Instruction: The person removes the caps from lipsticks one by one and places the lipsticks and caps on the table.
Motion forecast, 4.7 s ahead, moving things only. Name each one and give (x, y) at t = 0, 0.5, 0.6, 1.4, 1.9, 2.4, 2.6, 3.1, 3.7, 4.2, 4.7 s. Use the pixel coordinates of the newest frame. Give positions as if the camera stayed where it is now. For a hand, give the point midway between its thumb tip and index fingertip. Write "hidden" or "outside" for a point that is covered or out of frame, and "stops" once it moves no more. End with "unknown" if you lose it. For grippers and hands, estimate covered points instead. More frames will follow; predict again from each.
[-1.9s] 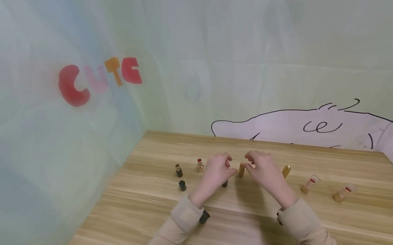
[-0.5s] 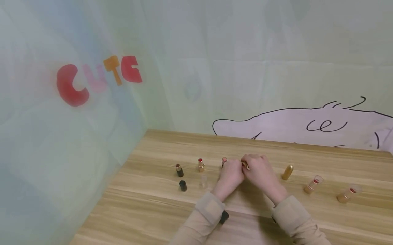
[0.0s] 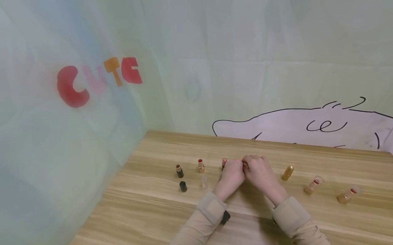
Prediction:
gold lipstick tube: hidden (243, 167) (243, 167) (243, 163) (245, 162) (244, 162) (242, 161) (243, 161) (248, 159) (243, 162) (244, 165)
gold lipstick cap: (245, 164) (247, 161) (248, 160) (254, 158) (257, 157) (260, 155) (262, 156) (263, 161) (258, 174) (252, 180) (247, 183)
left hand: (233, 170) (235, 171) (236, 170) (238, 164) (237, 165) (234, 164) (233, 164) (237, 163) (241, 160) (236, 166) (235, 169)
right hand: (235, 164) (236, 161) (237, 160) (245, 155) (248, 154) (251, 153) (253, 152) (254, 158) (247, 171) (240, 179) (235, 182)

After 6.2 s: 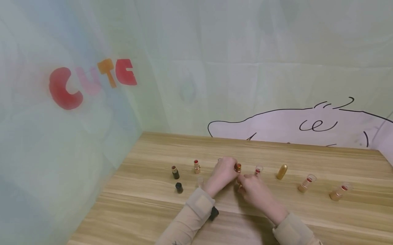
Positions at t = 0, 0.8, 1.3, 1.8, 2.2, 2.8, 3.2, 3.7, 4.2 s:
left hand: (229, 172) (229, 165) (242, 173) (244, 177) (246, 177) (246, 176) (250, 176) (248, 174) (247, 173)
right hand: (230, 186) (244, 174) (255, 167) (249, 166) (249, 166) (249, 166) (256, 163) (259, 162) (260, 161)

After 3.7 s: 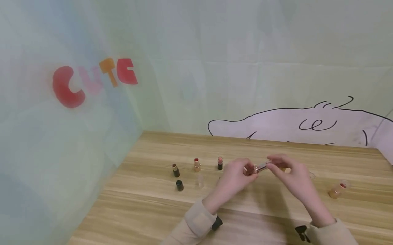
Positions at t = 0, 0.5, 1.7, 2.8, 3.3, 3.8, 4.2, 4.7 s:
rose-gold red lipstick: (257, 169) (256, 169) (254, 167) (262, 168) (264, 167) (261, 168) stops
clear lipstick cap: (263, 166) (264, 165) (269, 164) (283, 172) (277, 178) (270, 180) (265, 181) (262, 183)
left hand: (248, 173) (246, 171) (242, 171) (253, 171) (257, 170) (252, 172) stops
right hand: (258, 160) (259, 160) (266, 156) (278, 169) (268, 177) (261, 179) (256, 180) (253, 181)

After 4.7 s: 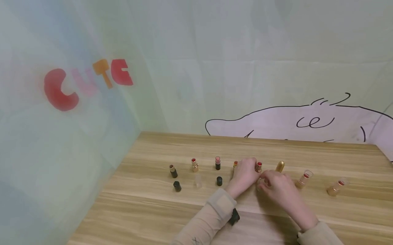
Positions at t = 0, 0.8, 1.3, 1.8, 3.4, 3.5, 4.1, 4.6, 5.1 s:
gold lipstick cap: (281, 165) (281, 165) (281, 165) (281, 165) (284, 164) (285, 164) (293, 167) (291, 169) (290, 170)
left hand: (249, 170) (249, 173) (249, 170) (261, 169) (271, 169) (271, 169) (277, 171) (273, 172) (272, 173)
right hand: (251, 181) (251, 179) (260, 175) (277, 166) (275, 163) (275, 163) (283, 164) (284, 167) (283, 169)

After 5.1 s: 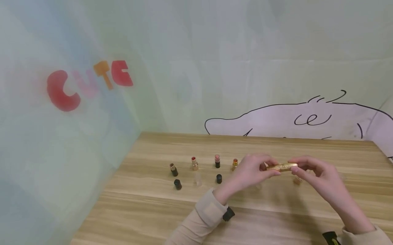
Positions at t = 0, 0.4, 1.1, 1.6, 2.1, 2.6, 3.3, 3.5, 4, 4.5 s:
gold lipstick tube: (274, 168) (273, 169) (276, 168) (276, 165) (281, 161) (280, 165) (281, 168) stops
gold lipstick cap: (288, 166) (286, 166) (297, 165) (304, 168) (299, 174) (287, 179) (283, 181) (282, 182) (281, 183) (281, 186)
right hand: (281, 165) (280, 164) (290, 164) (296, 166) (289, 171) (279, 178) (274, 180) (274, 182) (273, 186) (272, 188)

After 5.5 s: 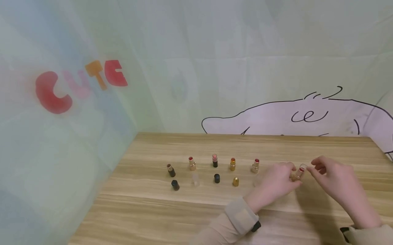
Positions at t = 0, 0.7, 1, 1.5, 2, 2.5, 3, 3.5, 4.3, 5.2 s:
rose-gold red lipstick: (298, 175) (304, 170) (304, 168) (306, 170) (309, 171) (304, 165) (298, 165) (299, 167) (299, 166) (295, 168)
clear lipstick cap: (302, 168) (304, 166) (305, 168) (308, 170) (313, 170) (315, 163) stops
left hand: (288, 177) (290, 175) (289, 175) (291, 176) (295, 176) (294, 167) (291, 166) (290, 170) (288, 171) (284, 171)
right hand: (299, 165) (293, 166) (293, 168) (295, 171) (305, 166) (312, 156) stops

